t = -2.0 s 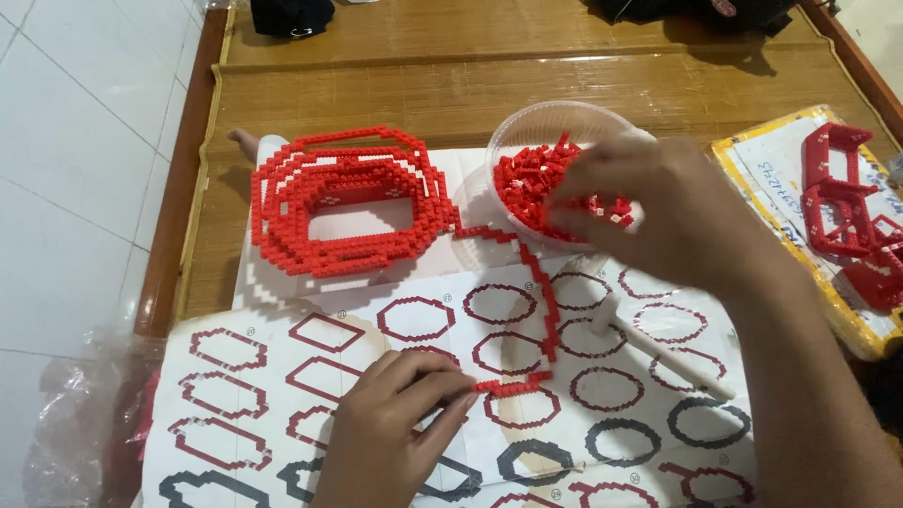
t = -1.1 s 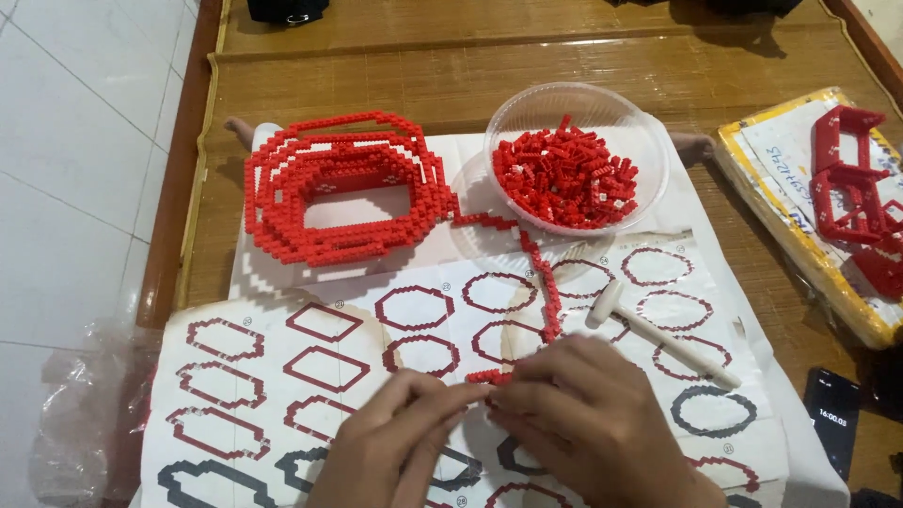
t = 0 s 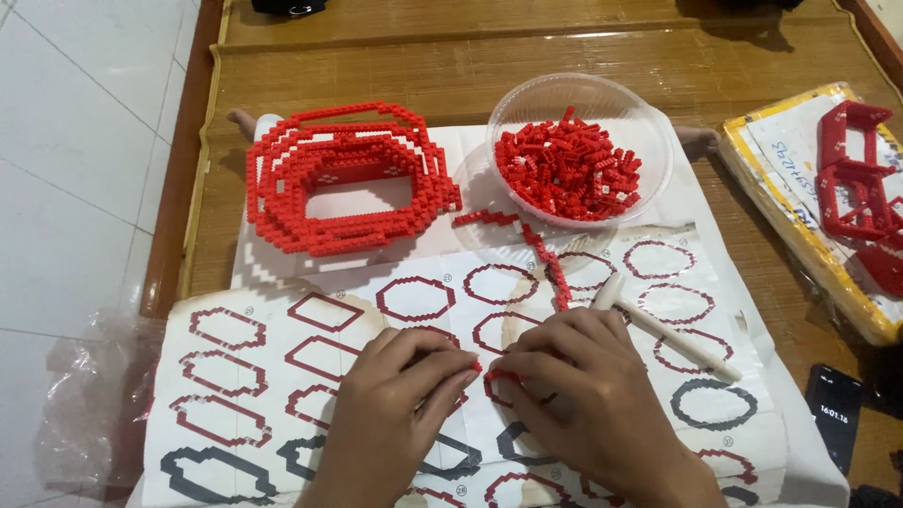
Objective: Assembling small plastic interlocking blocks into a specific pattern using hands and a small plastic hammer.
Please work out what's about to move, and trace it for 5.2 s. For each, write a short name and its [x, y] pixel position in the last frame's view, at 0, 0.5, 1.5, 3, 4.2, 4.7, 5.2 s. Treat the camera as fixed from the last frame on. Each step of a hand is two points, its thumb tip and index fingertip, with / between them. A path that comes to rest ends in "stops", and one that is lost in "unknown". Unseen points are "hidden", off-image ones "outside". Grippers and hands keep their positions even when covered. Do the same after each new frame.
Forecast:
left hand: [472, 373]/[474, 353] [477, 370]/[479, 353] [476, 373]/[479, 360] [480, 373]/[484, 366] [469, 372]/[468, 353] [471, 356]/[474, 353] [471, 350]/[468, 333]
right hand: [497, 379]/[502, 371] [503, 369]/[496, 356] [504, 365]/[494, 358] [496, 375]/[498, 380] [550, 358]/[584, 316] [623, 213]/[626, 201] [585, 173]/[557, 155]

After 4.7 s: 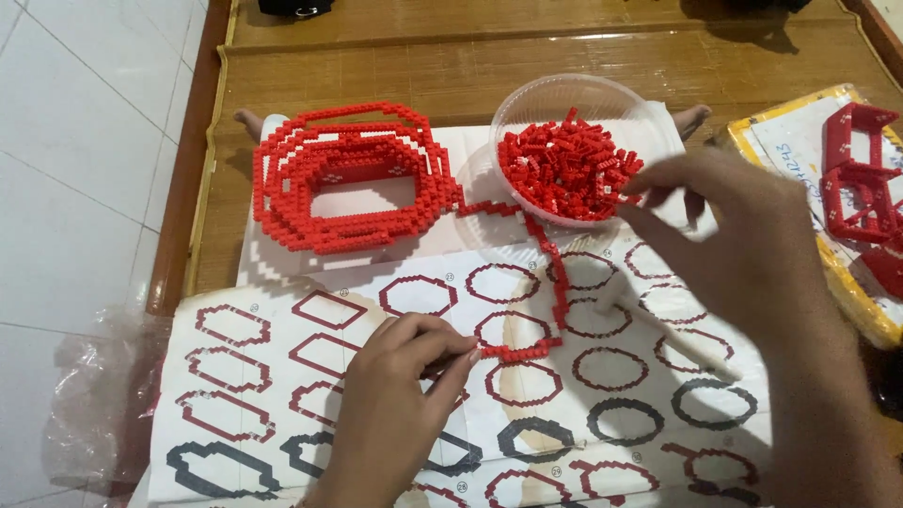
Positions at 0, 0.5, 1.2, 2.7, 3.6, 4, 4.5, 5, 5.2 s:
small red block: hidden hidden [530, 218] [473, 347] [479, 344] [479, 345] [480, 346] [478, 345] hidden
left hand: [472, 354]/[476, 351] [472, 348]/[469, 331] [464, 348]/[463, 329] [469, 354]/[471, 335] [472, 352]/[481, 339] [471, 354]/[480, 341] [473, 354]/[480, 343] stops
right hand: [624, 213]/[626, 201] [586, 174]/[559, 156] [551, 240]/[542, 225] [508, 366]/[506, 346] [505, 351]/[488, 344] [507, 350]/[491, 344] [503, 350]/[493, 347] [515, 369]/[493, 352] [557, 344]/[540, 317]

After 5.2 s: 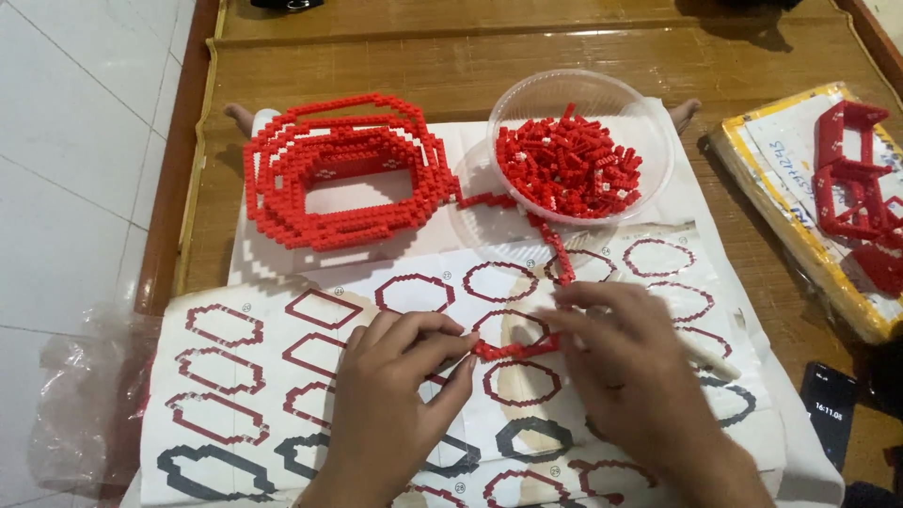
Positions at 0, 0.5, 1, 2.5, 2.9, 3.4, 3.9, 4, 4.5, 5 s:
small red block: hidden hidden hidden hidden [558, 304] [498, 331] [455, 350] [455, 350] [461, 348] [464, 347]
left hand: [468, 358]/[474, 346] [465, 356]/[472, 337] [470, 349]/[471, 336] [503, 169]/[511, 158] [552, 319]/[554, 300] [449, 386]/[458, 358] [462, 366]/[457, 316] [460, 364]/[455, 328] [453, 357]/[457, 343] [458, 352]/[455, 347]
right hand: [556, 343]/[538, 316] [580, 327]/[581, 318] [602, 317]/[603, 293] [578, 178]/[568, 187] [553, 324]/[567, 302] [512, 394]/[522, 394] [495, 370]/[489, 340] [496, 368]/[490, 339] [484, 368]/[473, 342] [485, 363]/[476, 340]

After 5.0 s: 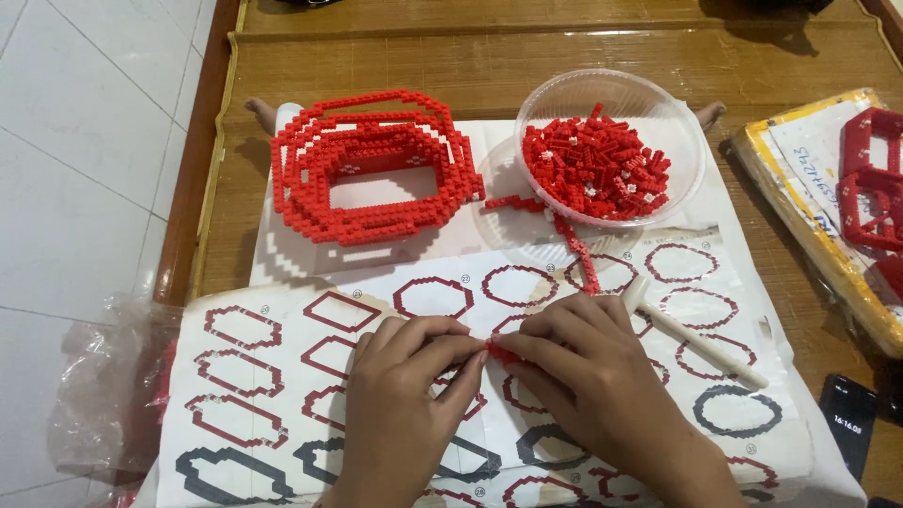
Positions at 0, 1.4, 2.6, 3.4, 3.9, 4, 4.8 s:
curved strip of red blocks: [588, 268] [590, 269] [591, 270] [589, 270] [597, 271] [600, 272] [600, 282]
left hand: [482, 352]/[480, 347] [483, 353]/[480, 347] [482, 354]/[482, 350] [479, 358]/[482, 350] [491, 358]/[486, 356] [493, 359]/[496, 347] [492, 360]/[500, 347]
right hand: [509, 364]/[501, 340] [510, 363]/[501, 342] [513, 359]/[497, 345] [511, 364]/[504, 355] [514, 373]/[500, 348] [519, 376]/[511, 348] [713, 322]/[693, 310]

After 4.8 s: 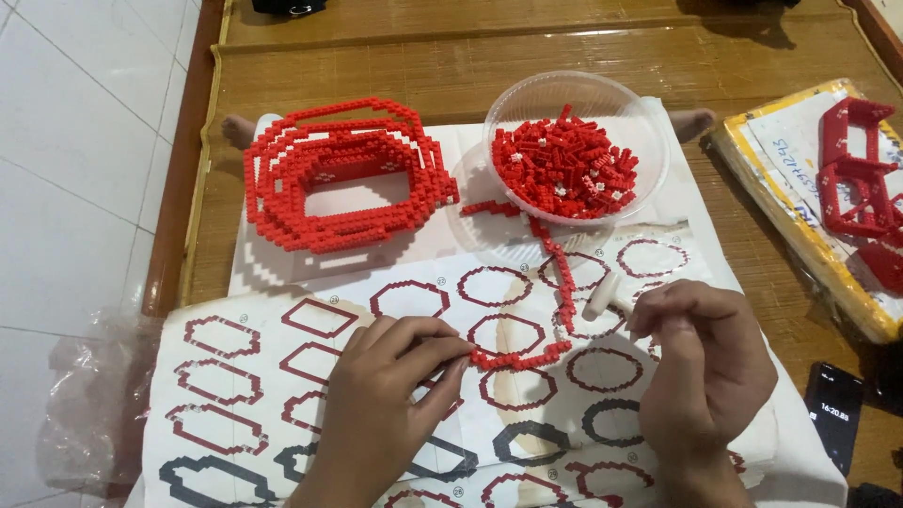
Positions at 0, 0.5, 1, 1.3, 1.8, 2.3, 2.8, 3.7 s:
left hand: [462, 362]/[469, 348] [462, 361]/[468, 348] [465, 358]/[469, 346] [468, 359]/[466, 344] [469, 291]/[474, 281] [452, 288]/[459, 276] stops
right hand: [674, 316]/[654, 304] [668, 319]/[647, 311] [676, 297]/[661, 283] [640, 167]/[637, 157] [617, 181]/[596, 184] [605, 182]/[606, 189] [611, 181]/[617, 199] [574, 189]/[566, 195]

